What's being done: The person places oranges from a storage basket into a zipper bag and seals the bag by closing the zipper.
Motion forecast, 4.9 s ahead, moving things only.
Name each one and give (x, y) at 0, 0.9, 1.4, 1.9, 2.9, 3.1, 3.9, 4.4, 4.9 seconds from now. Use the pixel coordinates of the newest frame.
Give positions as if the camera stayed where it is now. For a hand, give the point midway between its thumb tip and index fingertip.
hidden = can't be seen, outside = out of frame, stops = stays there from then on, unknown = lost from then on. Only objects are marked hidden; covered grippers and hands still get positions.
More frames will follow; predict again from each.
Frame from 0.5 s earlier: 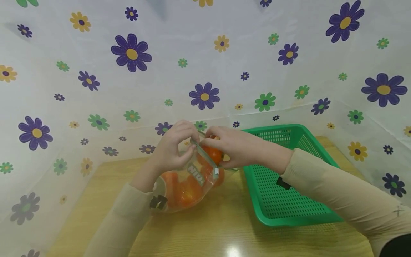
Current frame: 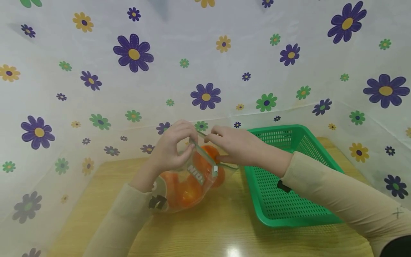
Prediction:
clear zipper bag with green cartoon print: (191, 178) (189, 166) (195, 166) (205, 161) (206, 158) (205, 159) (204, 160) stops
orange: (209, 155) (201, 167) stops
left hand: (190, 143) (185, 122) (181, 116) (177, 123) (158, 134) (156, 134) (150, 131) (148, 124) (148, 126)
right hand: (205, 151) (207, 143) (211, 125) (214, 115) (224, 112) (227, 110) (227, 107) (228, 108) (228, 113)

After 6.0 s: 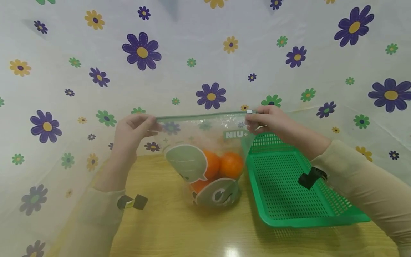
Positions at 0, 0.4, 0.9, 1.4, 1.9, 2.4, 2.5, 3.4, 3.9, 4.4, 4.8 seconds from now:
left hand: (154, 120) (163, 111) (214, 113) (230, 114) (235, 115) (232, 113) (232, 114) (212, 117) (195, 118) (178, 117) (169, 119)

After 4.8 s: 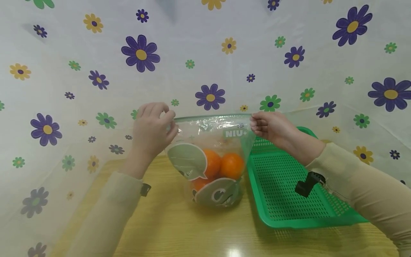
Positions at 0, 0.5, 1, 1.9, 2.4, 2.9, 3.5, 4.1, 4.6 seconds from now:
clear zipper bag with green cartoon print: (209, 160) (210, 159) (209, 159) (209, 159) (211, 159) (211, 161) (211, 176) (210, 184) (209, 183)
left hand: (168, 120) (158, 120) (154, 119) (153, 120) (173, 137) (182, 145) (180, 151) (182, 161) (185, 164)
right hand: (243, 118) (244, 118) (242, 117) (236, 134) (232, 150) (230, 146) (228, 152) (229, 155) (219, 174)

